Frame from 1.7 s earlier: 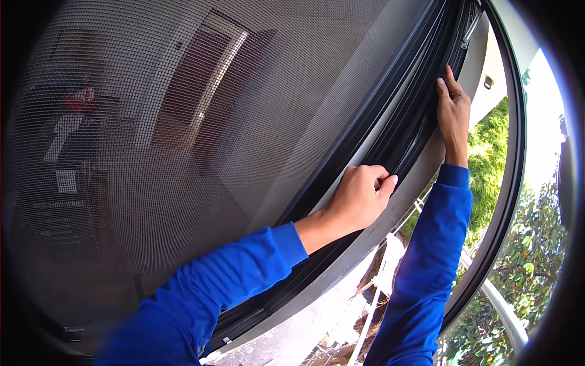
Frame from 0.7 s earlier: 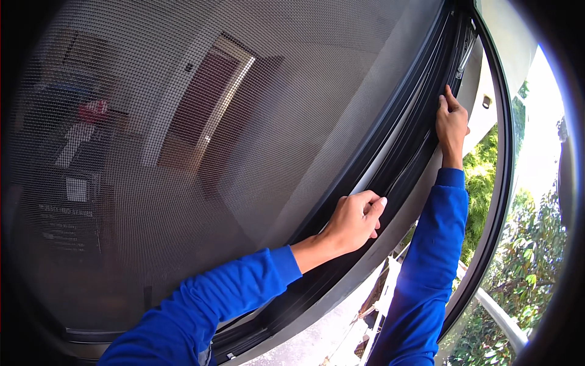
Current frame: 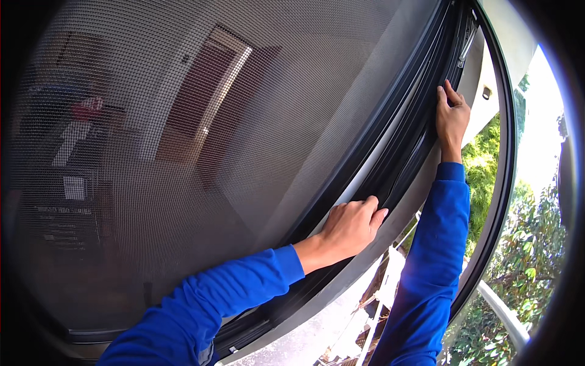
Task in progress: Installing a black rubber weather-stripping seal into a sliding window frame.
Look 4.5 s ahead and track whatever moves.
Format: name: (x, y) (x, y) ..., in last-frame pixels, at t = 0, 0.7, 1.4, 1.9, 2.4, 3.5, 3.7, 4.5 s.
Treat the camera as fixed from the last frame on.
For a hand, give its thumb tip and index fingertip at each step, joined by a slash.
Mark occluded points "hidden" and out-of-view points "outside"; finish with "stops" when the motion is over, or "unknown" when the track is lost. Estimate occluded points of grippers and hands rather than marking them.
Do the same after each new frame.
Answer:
black rubber seal strip: (397, 178) (393, 183) (395, 181) (396, 180) (398, 177) (398, 196) (392, 197) (387, 207)
left hand: (385, 209)/(370, 215) (383, 208)/(366, 214) (384, 204)/(369, 209) (395, 189)/(383, 185) (440, 90)/(428, 94) (433, 85)/(430, 91) (432, 85)/(430, 91) (429, 89)/(426, 107)
right hand: (442, 86)/(449, 80) (444, 91)/(449, 83) (443, 91)/(446, 87) (445, 96)/(447, 92) (450, 101)/(448, 93) (439, 120)/(438, 120) (433, 117)/(433, 113) (430, 126)/(434, 122)

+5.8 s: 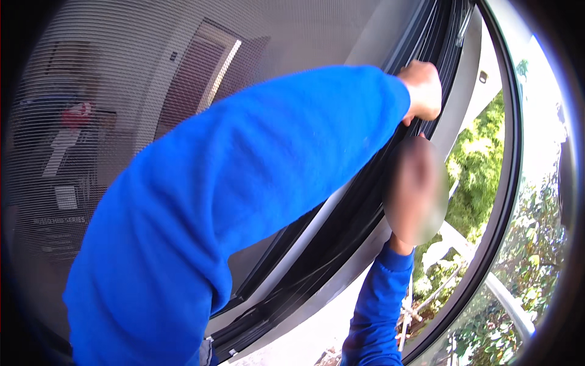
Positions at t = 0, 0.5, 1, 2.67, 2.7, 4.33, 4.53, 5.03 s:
black rubber seal strip: (375, 207) (370, 215) (387, 199) (395, 175) (397, 176) (398, 183) (396, 183) (392, 186)
left hand: (427, 105)/(421, 112) (421, 124)/(417, 128) (434, 114)/(416, 114) (439, 35)/(431, 46) (440, 36)/(432, 47) (435, 82)/(422, 82) (450, 84)/(439, 90) (443, 90)/(434, 92)
right hand: (412, 151)/(425, 135) (419, 142)/(425, 131) (428, 126)/(434, 115) (439, 88)/(445, 89) (442, 90)/(448, 91) (442, 111)/(445, 113) (436, 109)/(444, 107) (430, 118)/(440, 114)

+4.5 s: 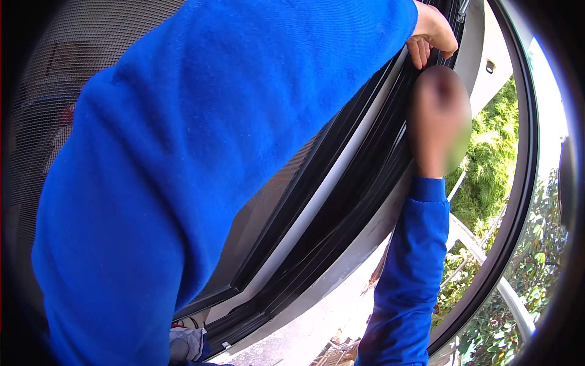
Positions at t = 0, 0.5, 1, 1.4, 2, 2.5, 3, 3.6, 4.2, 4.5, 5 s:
black rubber seal strip: (389, 160) (385, 164) (376, 163) (375, 167) (376, 173) (375, 168) (374, 176) (379, 161) (401, 134) (402, 131) (402, 126)
left hand: (441, 50)/(430, 58) (434, 56)/(425, 60) (426, 54)/(416, 55) (422, 60)/(412, 63) (426, 61)/(420, 68) (437, 2)/outside (447, 41)/(431, 35) (435, 44)/(424, 38) (448, 42)/(429, 53) (445, 35)/(424, 50) (441, 31)/(428, 52)
right hand: (426, 75)/(436, 73) (420, 84)/(431, 81) (405, 91)/(419, 74) (412, 95)/(426, 79) (418, 98)/(425, 87) (414, 89)/(420, 79) (420, 96)/(426, 84) (419, 81)/(424, 71) (434, 46)/(436, 43) (434, 37)/(436, 38) (433, 33)/(439, 31)

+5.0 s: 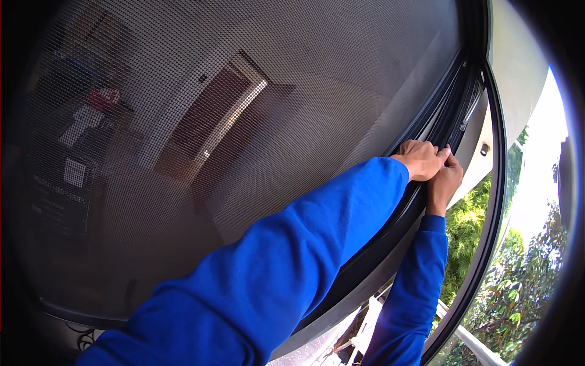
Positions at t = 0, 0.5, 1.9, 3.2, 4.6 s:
black rubber seal strip: (399, 218) (401, 218) (378, 228) (394, 225) (382, 247)
left hand: (447, 149)/(432, 161) (446, 139)/(429, 155) (441, 155)/(431, 162) (428, 167)/(422, 170) (430, 168)/(422, 178)
right hand: (440, 147)/(446, 143) (437, 157)/(451, 151) (433, 177)/(441, 173) (458, 143)/(458, 135) (427, 190)/(431, 183)

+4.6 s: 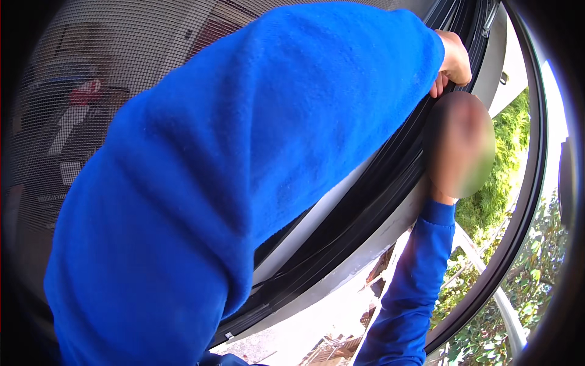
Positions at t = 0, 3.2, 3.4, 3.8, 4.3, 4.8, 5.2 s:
black rubber seal strip: (407, 174) hidden (369, 221) (404, 152) (405, 155) (413, 143) (416, 137)

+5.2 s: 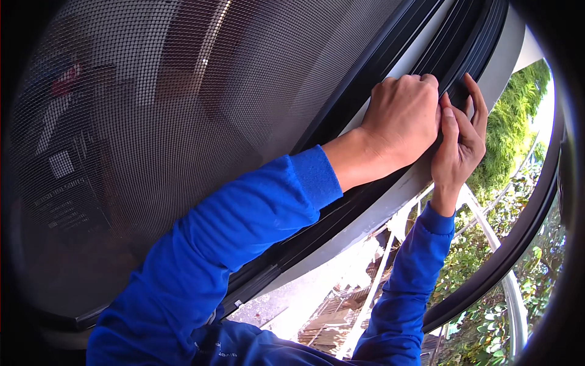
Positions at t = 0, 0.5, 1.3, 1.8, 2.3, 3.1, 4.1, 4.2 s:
black rubber seal strip: (442, 86) (436, 93) (422, 101) (425, 108) (420, 108) (402, 121) (391, 140) (389, 143)
left hand: (437, 102)/(424, 100) (430, 112)/(414, 111) (411, 133)/(393, 139) (413, 133)/(394, 140) (411, 133)/(393, 136) (397, 153)/(378, 152) (383, 167)/(367, 169) (379, 171)/(363, 172)
right hand: (451, 106)/(444, 89) (446, 105)/(447, 85) (459, 59)/(469, 45) (471, 47)/(480, 32) (426, 135)/(436, 104) (412, 152)/(425, 115) (391, 174)/(407, 138) (391, 176)/(406, 139)

